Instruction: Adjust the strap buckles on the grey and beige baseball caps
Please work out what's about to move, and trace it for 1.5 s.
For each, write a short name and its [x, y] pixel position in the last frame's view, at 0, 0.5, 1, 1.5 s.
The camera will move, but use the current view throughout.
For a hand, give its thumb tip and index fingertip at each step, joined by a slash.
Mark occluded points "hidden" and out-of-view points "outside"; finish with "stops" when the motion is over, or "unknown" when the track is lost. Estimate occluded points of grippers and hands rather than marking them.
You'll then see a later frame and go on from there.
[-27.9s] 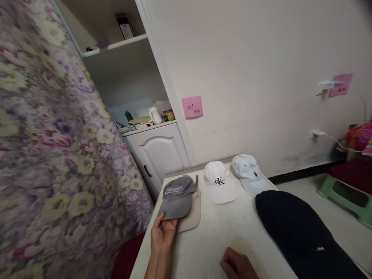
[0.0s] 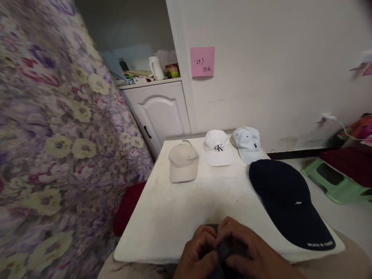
left hand: [221, 252]/[220, 256] [224, 256]/[219, 259] [223, 263]/[219, 260] [222, 270]/[220, 261]
right hand: [233, 265]/[220, 249] [226, 257]/[224, 251] [228, 271]/[220, 255] [228, 270]/[224, 260]

